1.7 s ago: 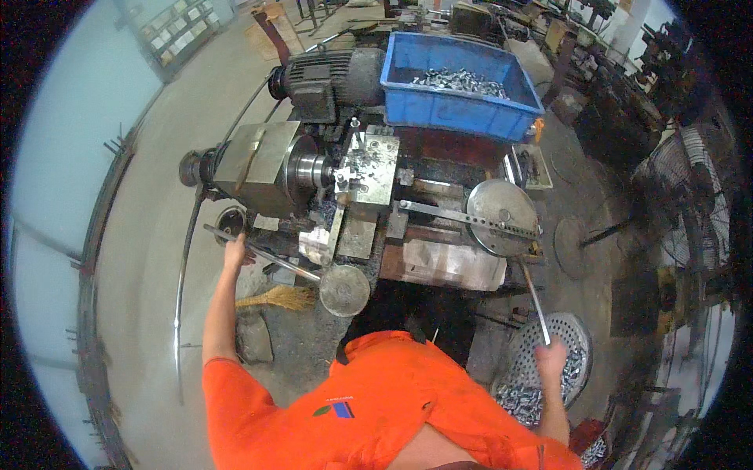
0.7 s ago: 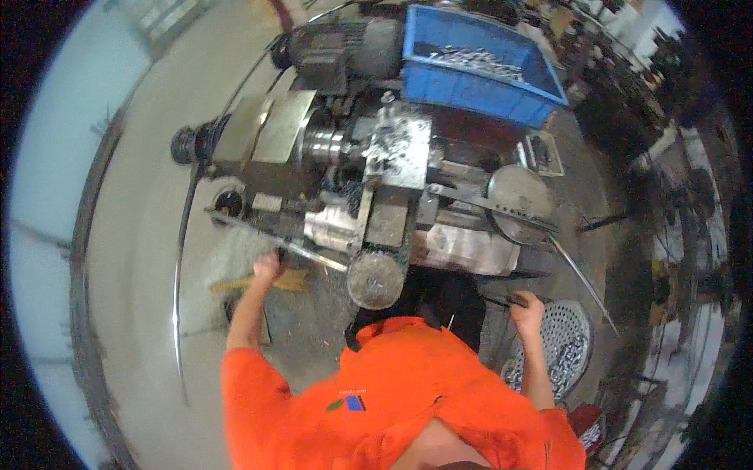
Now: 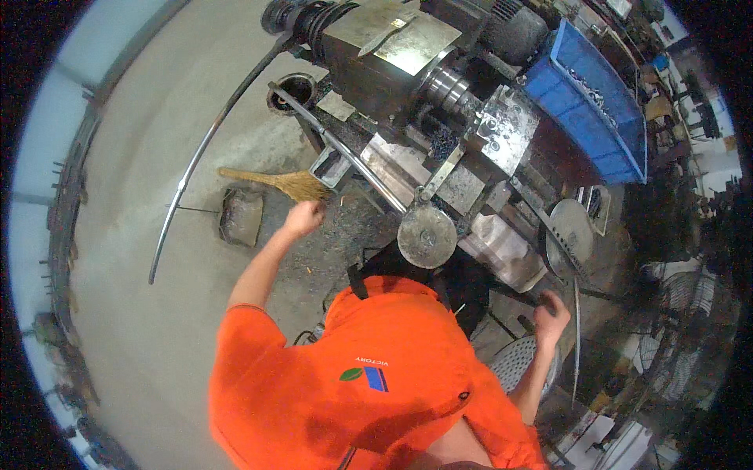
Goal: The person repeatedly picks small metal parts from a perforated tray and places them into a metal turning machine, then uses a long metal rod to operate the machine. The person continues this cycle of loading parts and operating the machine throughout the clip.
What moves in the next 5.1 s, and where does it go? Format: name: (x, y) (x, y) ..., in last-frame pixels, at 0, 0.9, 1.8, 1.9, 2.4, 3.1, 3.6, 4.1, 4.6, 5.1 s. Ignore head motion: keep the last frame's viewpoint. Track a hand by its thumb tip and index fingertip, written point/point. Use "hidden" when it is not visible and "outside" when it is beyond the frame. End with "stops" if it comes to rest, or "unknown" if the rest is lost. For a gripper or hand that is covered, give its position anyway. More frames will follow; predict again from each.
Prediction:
long curved metal rod lever: (202, 147) (212, 121) (250, 130) (255, 123) (251, 114) (246, 89) (228, 91) (243, 98) (247, 147) (247, 147)
small metal part: (472, 106) (461, 103) (491, 102) (549, 86) hidden hidden hidden hidden hidden hidden
small metal part: hidden hidden hidden hidden hidden hidden hidden (517, 371) (507, 276) (482, 224)
left hand: (321, 215)/(320, 211) (189, 164)/(180, 169) (248, 173)/(243, 169) (255, 160)/(256, 158) (246, 148)/(244, 147) (232, 136)/(234, 133) (210, 130)/(222, 132) (233, 147)/(234, 139) (460, 195)/(457, 195) (487, 229)/(464, 238)
right hand: (543, 307)/(548, 291) (462, 117)/(461, 112) (491, 113)/(501, 109) (538, 107)/(546, 98) (579, 279)/(590, 263) (504, 400)/(506, 402) (511, 381)/(515, 379) (513, 375)/(515, 376) (504, 310)/(511, 289) (478, 272)/(480, 244)

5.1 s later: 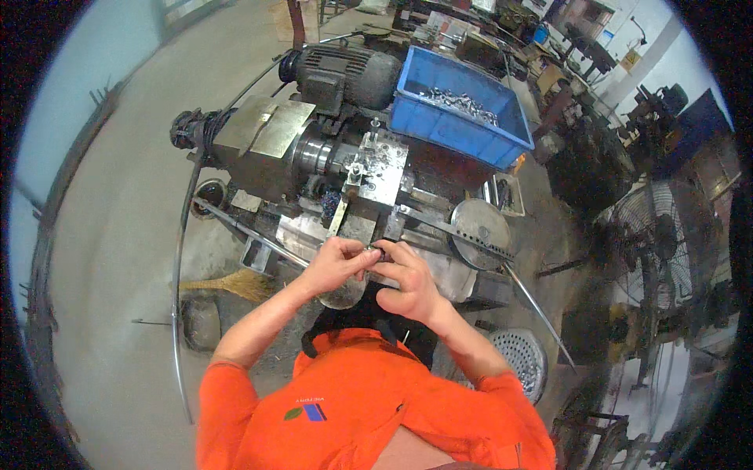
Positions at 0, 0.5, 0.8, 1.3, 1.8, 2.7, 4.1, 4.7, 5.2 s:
long curved metal rod lever: (180, 253) (180, 253) (179, 247) (152, 209) (160, 227) stops
long steel feed lever with large disc: (540, 311) (540, 311) (540, 311) (540, 311) (540, 311) (487, 323) (549, 303) stops
small metal part: (374, 251) (336, 161) (332, 159) (338, 157) (336, 163) (336, 163) (336, 163) (336, 163) (327, 158)
left hand: (377, 253)/(364, 269) (178, 262)/(170, 255) (187, 290)/(177, 293) (129, 261)/(128, 259) (249, 268)/(243, 254) (228, 209)/(228, 220) (248, 251)/(236, 250) (254, 263)/(243, 258) (143, 235)/(142, 231)
right hand: (384, 291)/(375, 267) (344, 174)/(346, 167) (333, 166)/(338, 163) (337, 165)/(345, 164) (483, 258)/(484, 249) (481, 364)/(481, 363) (488, 330)/(507, 313) (491, 285)/(495, 274) (332, 176)/(336, 167)

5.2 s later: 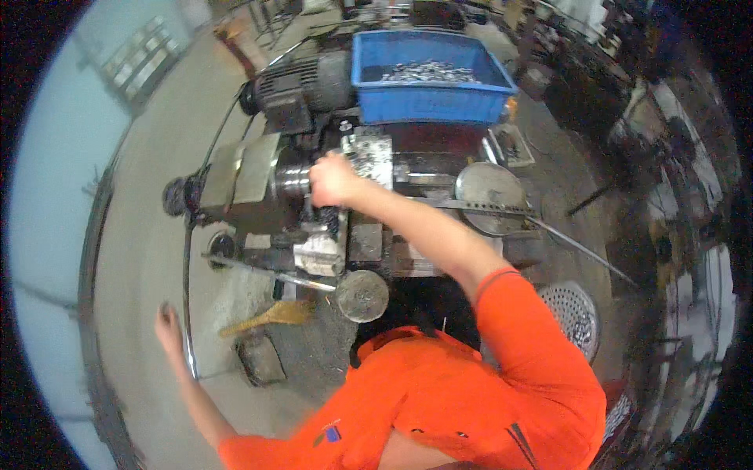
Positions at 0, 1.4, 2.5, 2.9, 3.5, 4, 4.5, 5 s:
long curved metal rod lever: (186, 294) hidden (191, 257) (193, 279) (211, 302) (210, 302) (177, 289) (186, 305)
small metal part: hidden hidden (515, 353) (544, 328) (338, 175) (321, 175) (327, 173) (322, 181)
left hand: (174, 309)/(172, 305) (225, 283)/(226, 290) (208, 290)/(211, 294) (203, 303)/(206, 305) (232, 346)/(219, 344) (229, 341)/(221, 344) (172, 334)/(170, 333) (282, 298)/(272, 288)
right hand: (323, 197)/(324, 186) (434, 285)/(439, 261) (506, 366)/(513, 365) (532, 340)/(534, 336) (349, 197)/(343, 186) (321, 185)/(327, 177) (324, 181)/(332, 177) (478, 216)/(476, 206)

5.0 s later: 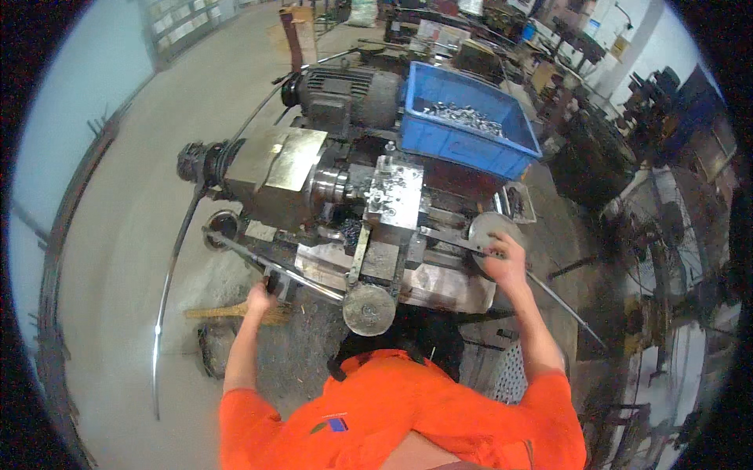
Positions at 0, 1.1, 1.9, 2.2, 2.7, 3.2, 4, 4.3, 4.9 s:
long curved metal rod lever: (171, 270) (171, 270) (171, 270) (171, 270) (171, 270) (171, 270) (204, 275) (200, 274) (183, 254)
long steel feed lever with large disc: (565, 305) (509, 335) (562, 304) (572, 309) stops
small metal part: (352, 189) (352, 189) (352, 189) (352, 189) (352, 189) (352, 189) (350, 187) (375, 165) hidden
left hand: (270, 292)/(261, 280) (247, 240)/(248, 254) (248, 240)/(250, 250) (254, 274)/(246, 276) (276, 290)/(265, 287) (218, 272)/(212, 262) (209, 315)/(199, 321) (205, 316)/(196, 314) (189, 280)/(195, 283)
right hand: (488, 259)/(488, 250) (496, 371)/(498, 371) (559, 312)/(574, 300) (517, 330)/(535, 309) (499, 331)/(503, 318) (409, 218)/(406, 195) (353, 206)/(357, 198) (381, 185)/(386, 176) (540, 340)/(544, 331)

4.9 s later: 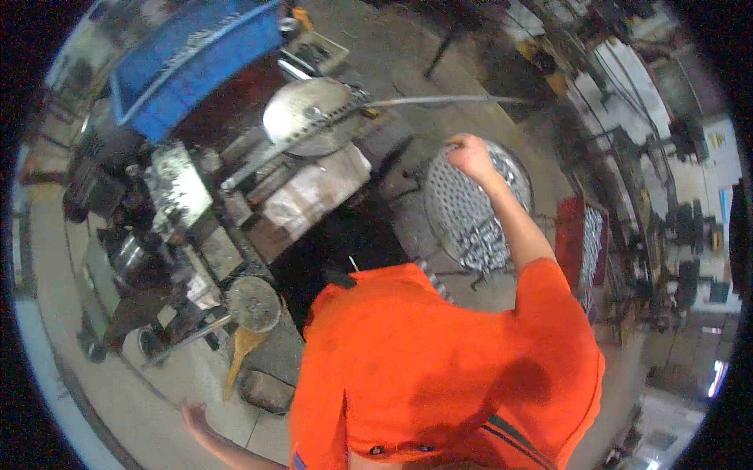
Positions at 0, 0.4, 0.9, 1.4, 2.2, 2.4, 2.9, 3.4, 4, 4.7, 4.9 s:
long curved metal rod lever: (155, 391) (143, 381) (147, 382) (160, 383) (178, 391) (179, 393) (156, 397) (166, 407) stops
long steel feed lever with large disc: (447, 100) (447, 100) (447, 100) (447, 100) (447, 100) (447, 100) (447, 100) (447, 100) (456, 103) (414, 184) (412, 183)
small metal part: hidden hidden (471, 235) (383, 120) (161, 210) (153, 215) (159, 205) (158, 220) stops
left hand: (177, 400)/(183, 395) (174, 401)/(174, 391) (174, 400)/(176, 391) (188, 397)/(189, 399) (222, 418)/(218, 424) (222, 420)/(219, 425) (189, 446)/(187, 448) (191, 377)/(187, 377) (196, 348)/(190, 346) (158, 336)/(173, 337) (160, 337)/(174, 338)
right hand: (451, 157)/(448, 145) (472, 256)/(474, 251) (475, 244)/(477, 239) (405, 134)/(383, 134) (165, 219)/(163, 217) (154, 227)/(156, 222) (150, 213)/(158, 206) (279, 131)/(274, 126) (454, 116)/(453, 98) (437, 219)/(439, 213) (436, 221)/(439, 217)

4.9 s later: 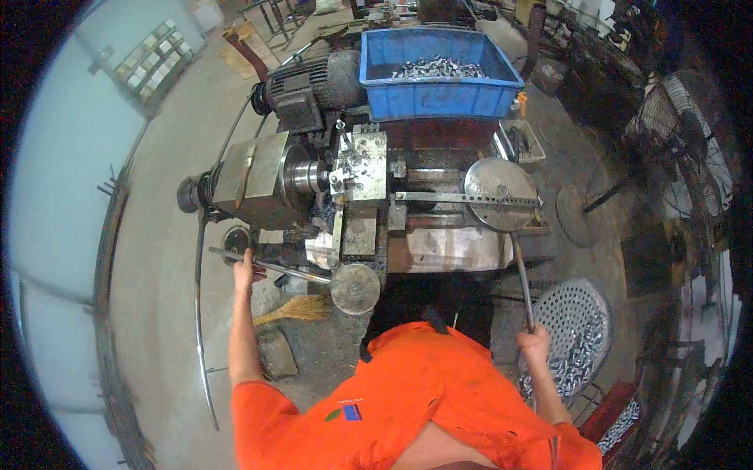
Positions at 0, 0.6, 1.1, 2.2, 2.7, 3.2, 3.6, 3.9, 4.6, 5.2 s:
long curved metal rod lever: (198, 294) (198, 294) (198, 294) (201, 291) (219, 301) (207, 274) (212, 296) stops
long steel feed lever with large disc: (526, 294) (589, 249) stops
small metal part: (324, 176) (324, 176) (324, 176) (322, 174) (320, 174) (332, 177) (357, 247) (370, 267) (376, 267) (378, 268)
left hand: (249, 249)/(258, 259) (276, 279)/(270, 277) (302, 283)/(293, 289) (192, 313)/(201, 327) (223, 308)/(226, 324) (234, 281)/(225, 283) (343, 245)/(341, 229) (355, 258)/(363, 254) (360, 257)/(370, 258) (371, 265)/(374, 257)
right hand: (522, 335)/(526, 334) (583, 258)/(597, 238) (544, 289)/(550, 276) (320, 185)/(323, 178) (321, 187)/(326, 176) (338, 203)/(330, 191) (366, 279)/(352, 260) (380, 298)/(364, 280) (388, 294)/(371, 280) (386, 296)/(373, 283)

